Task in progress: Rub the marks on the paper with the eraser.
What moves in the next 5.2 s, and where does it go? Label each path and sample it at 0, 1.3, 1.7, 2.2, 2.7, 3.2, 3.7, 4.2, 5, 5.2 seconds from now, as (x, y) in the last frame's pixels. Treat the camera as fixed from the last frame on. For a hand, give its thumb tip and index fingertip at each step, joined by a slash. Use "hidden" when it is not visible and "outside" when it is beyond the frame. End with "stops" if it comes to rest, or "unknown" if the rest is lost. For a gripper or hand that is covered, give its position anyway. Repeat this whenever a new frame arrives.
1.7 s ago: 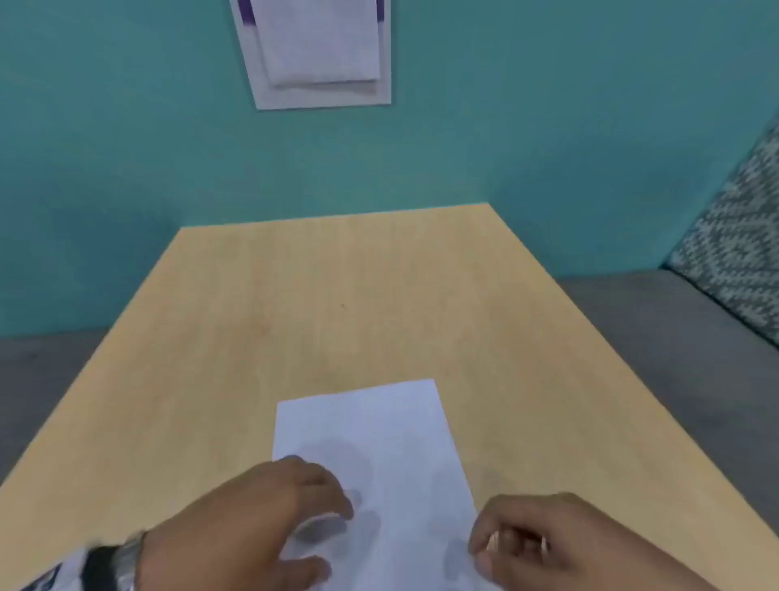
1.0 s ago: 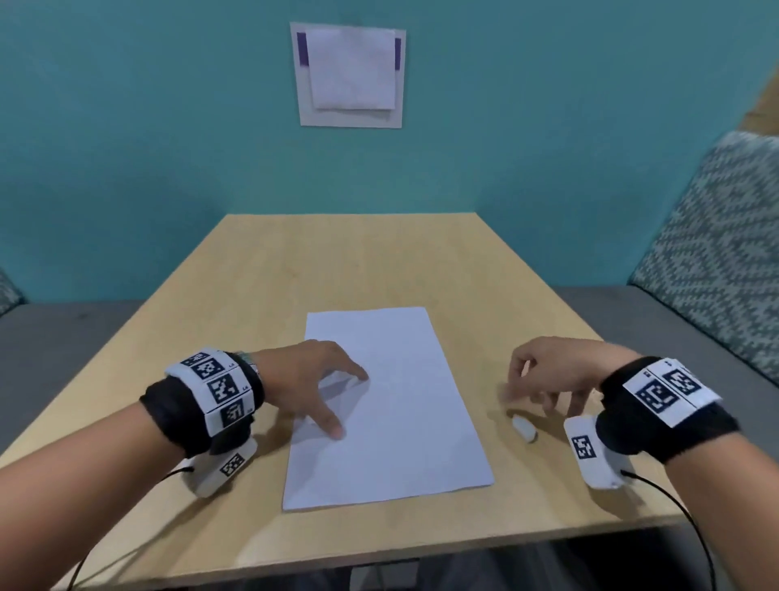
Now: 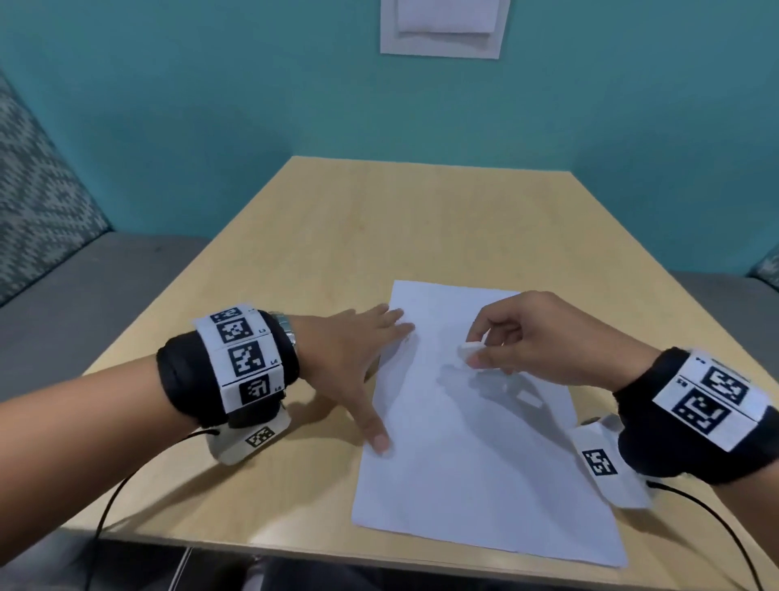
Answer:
small white eraser: (470, 352) (415, 384) (420, 367) (429, 377) (431, 400) (435, 409) (429, 422) (423, 431) (440, 397) (439, 422)
left hand: (386, 450)/(407, 322) (396, 460)/(424, 339) (396, 462)/(435, 345) (397, 463)/(442, 353) (398, 463)/(442, 359) (405, 460)/(444, 349) (398, 465)/(454, 365) (399, 468)/(461, 385) (398, 465)/(458, 365) (396, 465)/(457, 362)
right hand: (468, 358)/(475, 354) (419, 385)/(431, 384) (425, 373)/(435, 373) (430, 382)/(438, 380) (436, 400)/(442, 399) (443, 410)/(452, 410) (435, 421)/(443, 419) (425, 433)/(433, 428) (441, 405)/(450, 402) (441, 428)/(447, 425)

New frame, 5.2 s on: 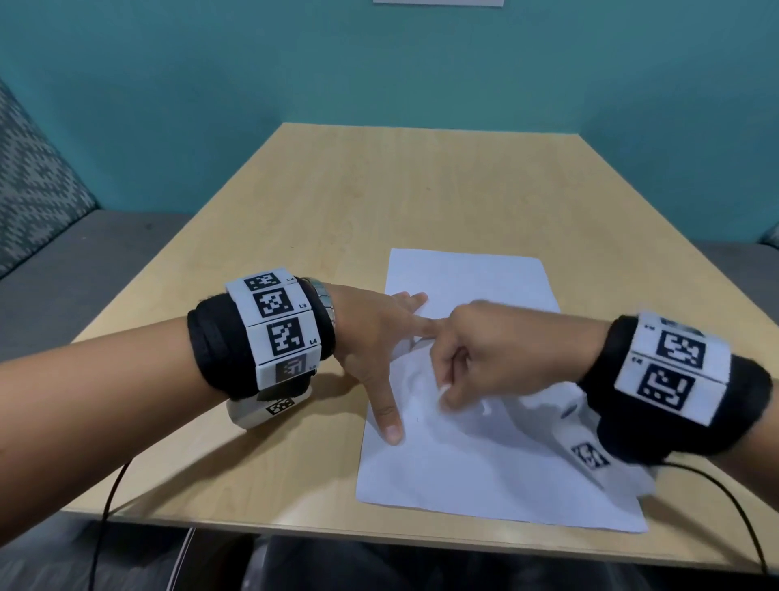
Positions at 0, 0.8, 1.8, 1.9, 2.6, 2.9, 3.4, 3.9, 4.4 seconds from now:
small white eraser: (443, 395) (441, 432) (446, 431) (459, 393) (468, 392) (468, 382) (456, 431) (462, 391) (479, 375)
left hand: (397, 440)/(461, 333) (396, 442)/(467, 327) (396, 441)/(466, 329) (398, 439)/(467, 326) (415, 465)/(465, 348) (409, 460)/(484, 354) (402, 458)/(479, 356) (432, 471)/(479, 353) (427, 460)/(449, 310)
right hand: (445, 401)/(451, 398) (442, 436)/(454, 432) (452, 434)/(462, 432) (465, 399)/(472, 401) (477, 390)/(484, 389) (472, 388)/(481, 389) (460, 436)/(467, 430) (467, 397)/(477, 397) (484, 387)/(499, 385)

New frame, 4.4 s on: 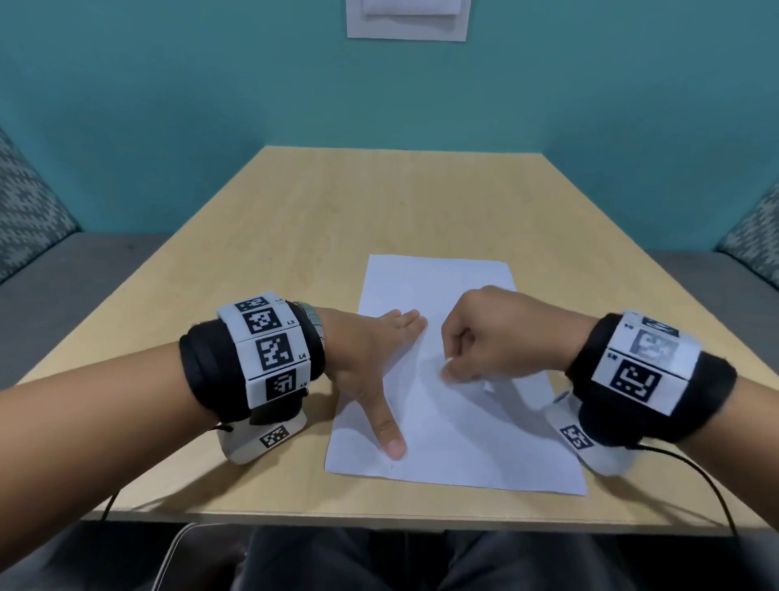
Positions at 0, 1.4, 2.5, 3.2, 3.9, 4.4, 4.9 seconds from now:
small white eraser: (444, 367) (441, 402) (449, 403) (452, 393) (451, 405) (450, 432) (468, 384)
left hand: (396, 447)/(418, 310) (396, 450)/(421, 312) (398, 454)/(440, 325) (415, 457)/(441, 321) (414, 455)/(439, 318) stops
right hand: (449, 377)/(462, 375) (443, 406)/(459, 402) (451, 404)/(464, 400) (456, 396)/(471, 392) (452, 407)/(467, 403) (450, 434)/(466, 426) (470, 389)/(486, 387)

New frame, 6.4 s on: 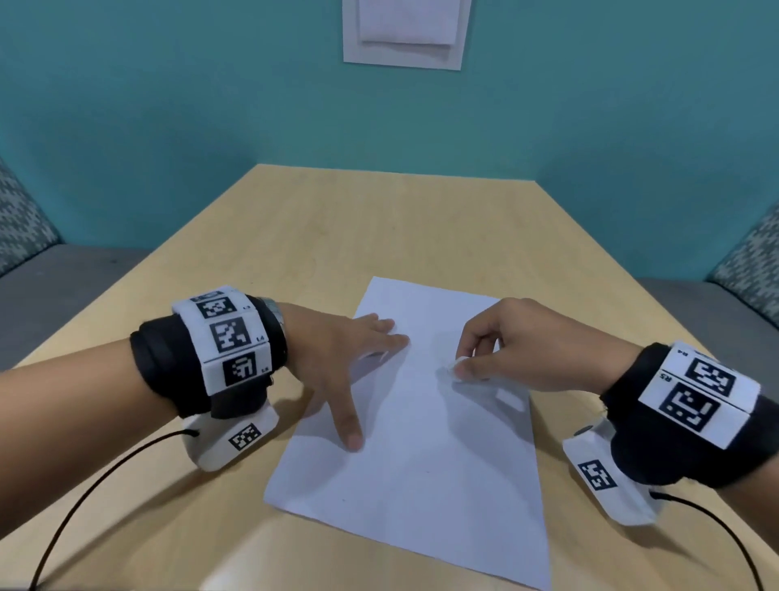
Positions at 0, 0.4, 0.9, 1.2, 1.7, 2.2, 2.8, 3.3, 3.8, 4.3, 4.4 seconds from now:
small white eraser: (460, 364) (450, 392) (425, 412) (425, 403) (408, 445) (452, 413) (453, 437) (461, 405) (465, 410) (463, 433) (464, 422)
left hand: (360, 446)/(404, 331) (363, 468)/(418, 336) (363, 473)/(429, 343) (361, 474)/(430, 343) (364, 471)/(429, 347) (360, 474)/(425, 341) (382, 481)/(441, 347) stops
right hand: (454, 366)/(465, 371) (447, 378)/(459, 384) (431, 403)/(447, 408) (427, 397)/(442, 401) (405, 440)/(416, 445) (452, 411)/(468, 415) (453, 434)/(460, 435) (459, 400)/(468, 403) (466, 412)/(478, 412) (465, 429)/(477, 430) (466, 418)/(478, 419)

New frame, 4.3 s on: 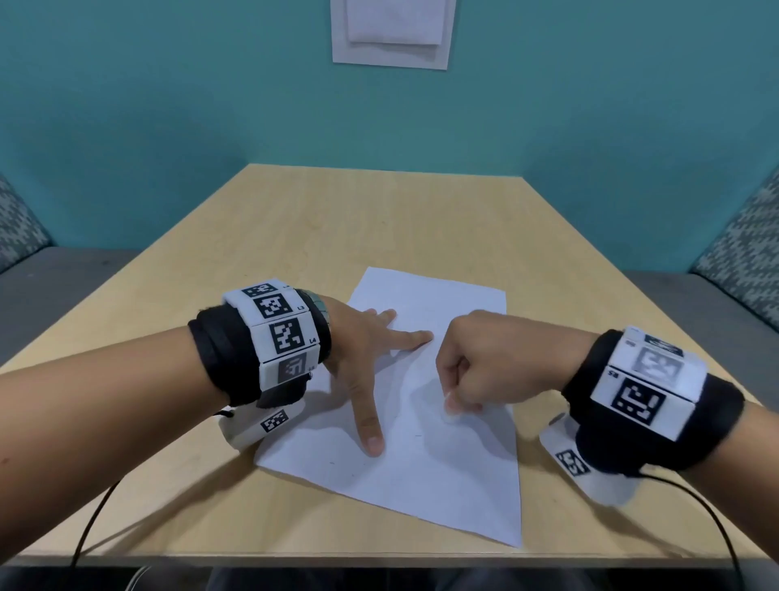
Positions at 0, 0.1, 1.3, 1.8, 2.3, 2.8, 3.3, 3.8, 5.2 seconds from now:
white sheet of paper: (416, 386) (417, 387) (396, 373) (396, 375) (402, 388) (411, 394) (407, 395) (406, 395) (388, 404)
small white eraser: (450, 407) (452, 397) (432, 420) (437, 409) (463, 393) (415, 364) (414, 361) (407, 384) (414, 364)
left hand: (373, 454)/(430, 330) (375, 454)/(432, 330) (389, 455)/(427, 337) (390, 455)/(431, 335) (347, 430)/(384, 315) (360, 438)/(388, 319) (358, 442)/(401, 319) (361, 440)/(405, 322) (360, 438)/(395, 317)
right hand: (452, 403)/(464, 404) (453, 393)/(464, 394) (435, 412)/(449, 413) (439, 401)/(451, 404) (458, 392)/(472, 390) (414, 356)/(423, 359) (417, 362)/(432, 366) (411, 378)/(425, 381) (407, 363)/(415, 362)

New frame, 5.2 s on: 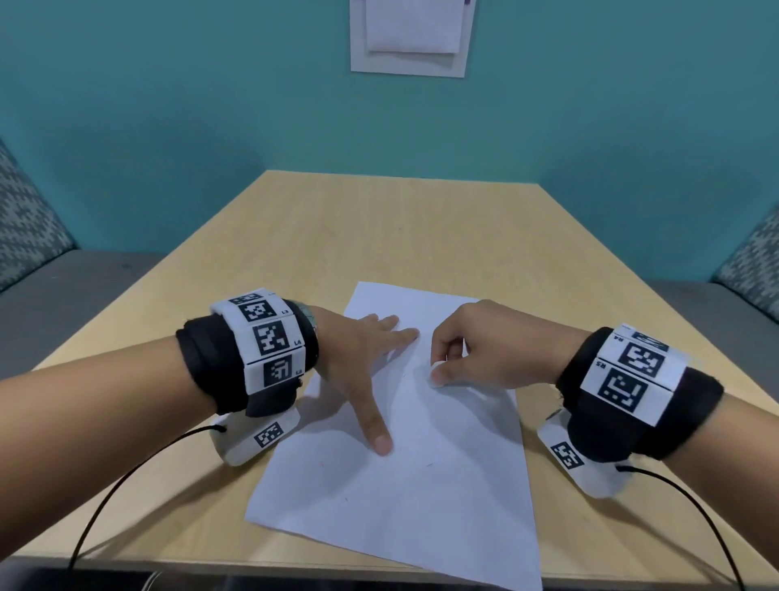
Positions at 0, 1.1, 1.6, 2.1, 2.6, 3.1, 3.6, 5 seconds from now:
white sheet of paper: (410, 413) (415, 414) (413, 414) (415, 414) (414, 412) (414, 414) (413, 414) (397, 431)
small white eraser: (436, 373) (429, 409) (436, 369) (415, 421) (452, 366) (452, 396) (447, 419) (487, 364)
left hand: (383, 448)/(415, 325) (383, 450)/(413, 320) (383, 449)/(414, 320) (383, 449)/(418, 324) (382, 453)/(427, 328) (385, 455)/(427, 330) (381, 455)/(427, 331) (339, 469)/(418, 344)
right hand: (429, 373)/(437, 372) (431, 405)/(444, 402) (439, 372)/(450, 373) (414, 425)/(426, 420) (460, 366)/(470, 369) (455, 395)/(469, 395) (449, 422)/(460, 419) (481, 362)/(495, 366)

